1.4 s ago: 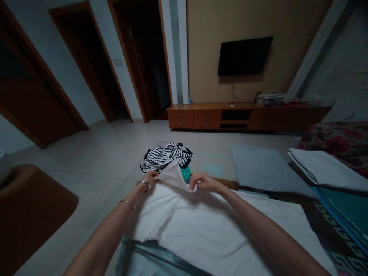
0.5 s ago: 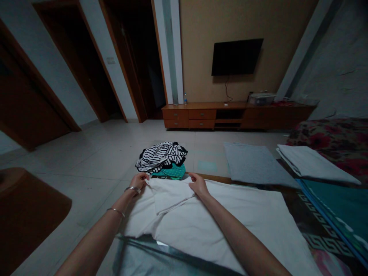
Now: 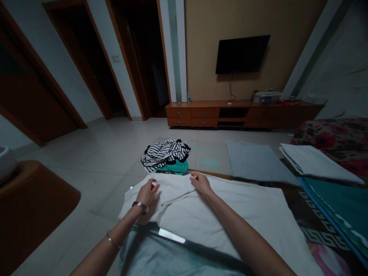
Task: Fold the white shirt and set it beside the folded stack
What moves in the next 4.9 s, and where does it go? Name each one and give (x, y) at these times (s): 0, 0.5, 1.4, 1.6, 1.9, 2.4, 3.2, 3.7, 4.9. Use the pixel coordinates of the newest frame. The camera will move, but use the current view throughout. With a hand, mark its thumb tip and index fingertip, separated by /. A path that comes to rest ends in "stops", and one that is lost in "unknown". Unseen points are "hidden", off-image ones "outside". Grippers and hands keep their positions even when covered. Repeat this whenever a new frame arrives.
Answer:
white shirt: (201, 213) (209, 219) (209, 219) (209, 219) (209, 219) (209, 219) (201, 226) (195, 224) (200, 219)
left hand: (157, 185)/(158, 183) (134, 194)/(130, 196) (148, 190)/(146, 183) (153, 194)/(153, 185) (208, 221)/(213, 209) (217, 222)/(216, 205) outside/(226, 245) (177, 199)/(179, 197) (149, 188)/(152, 185)
right hand: (191, 178)/(191, 174) (215, 193)/(212, 188) (288, 226)/(284, 215) (318, 249)/(322, 239) (318, 268)/(322, 249) (271, 239)/(265, 222) (171, 208)/(170, 208) (175, 171)/(175, 174) (195, 183)/(193, 182)

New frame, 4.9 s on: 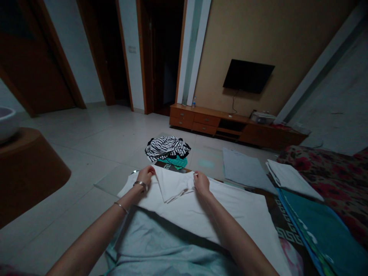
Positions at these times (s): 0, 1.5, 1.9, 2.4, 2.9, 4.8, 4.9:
left hand: (153, 173)/(156, 171) (165, 198)/(167, 188) stops
right hand: (193, 176)/(192, 175) (195, 189)/(194, 178) (195, 190)/(193, 180) (191, 186)/(192, 180) (193, 185)/(191, 179) (190, 176)/(189, 171) (191, 176)/(190, 171)

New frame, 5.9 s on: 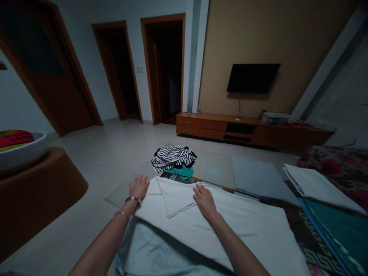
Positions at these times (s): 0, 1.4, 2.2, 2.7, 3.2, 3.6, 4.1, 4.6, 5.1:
white shirt: (202, 219) (202, 219) (208, 216) (208, 216) (198, 212) (198, 212) (201, 215) (196, 216) (196, 216)
left hand: (148, 182)/(148, 177) (154, 184)/(155, 179) (210, 204)/(212, 203) (211, 196)/(213, 190) (211, 202)/(212, 191) (217, 202)/(217, 192) (220, 205)/(220, 196) (195, 187)/(197, 187) (195, 182)/(198, 177)
right hand: (196, 195)/(193, 189) (267, 242)/(264, 230) outside/(238, 269) (223, 263)/(226, 266) (275, 250)/(271, 237) (290, 222)/(294, 221) (274, 202)/(276, 200) (203, 187)/(202, 188) (199, 184)/(197, 183)

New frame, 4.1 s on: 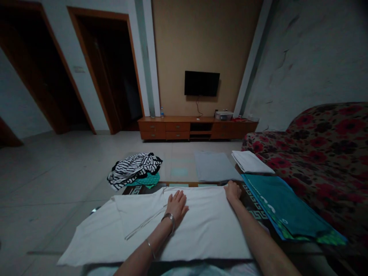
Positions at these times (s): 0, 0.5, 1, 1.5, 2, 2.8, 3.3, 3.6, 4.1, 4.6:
white shirt: (170, 224) (167, 226) (165, 227) (169, 223) (166, 225) (169, 213) (169, 213) (169, 213) (179, 208) (179, 206)
left hand: (184, 207)/(184, 198) (160, 197)/(161, 196) (158, 192)/(161, 186) (166, 206)/(170, 198) (153, 207)/(157, 200) (121, 204)/(117, 198) (191, 201)/(191, 192) (223, 196)/(221, 188) (235, 186)/(232, 184) (233, 188)/(233, 185)
right hand: (226, 187)/(228, 185) (168, 195)/(167, 195) (163, 192)/(162, 192) (166, 188)/(164, 189) (159, 191)/(156, 191) (164, 204)/(162, 197) (256, 242)/(255, 229) (256, 243)/(255, 238) (264, 249)/(263, 235) (263, 252)/(258, 242)

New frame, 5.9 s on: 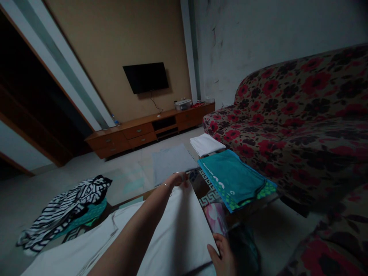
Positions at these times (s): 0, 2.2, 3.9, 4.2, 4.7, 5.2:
white shirt: (129, 244) (102, 271) outside outside (92, 273) outside
right hand: (209, 242)/(212, 238) outside outside (94, 256)/(93, 248) (126, 213)/(132, 201) (136, 222)/(137, 218)

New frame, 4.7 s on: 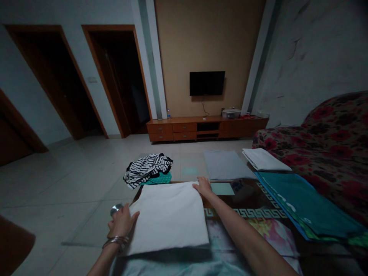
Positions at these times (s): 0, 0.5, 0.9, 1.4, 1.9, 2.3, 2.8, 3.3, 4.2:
white shirt: (170, 215) (174, 224) (190, 233) (193, 232) (199, 224) (219, 185) (228, 154) (227, 155) (229, 158)
left hand: (136, 210)/(130, 205) (139, 217)/(139, 213) (157, 216)/(159, 208) unknown
right hand: (194, 185)/(197, 178) (204, 196)/(203, 193) (227, 216)/(223, 211) (226, 212)/(223, 211) (236, 211)/(229, 205) (260, 186)/(255, 181) (244, 160)/(243, 158) (247, 161)/(245, 156) (253, 169)/(249, 167)

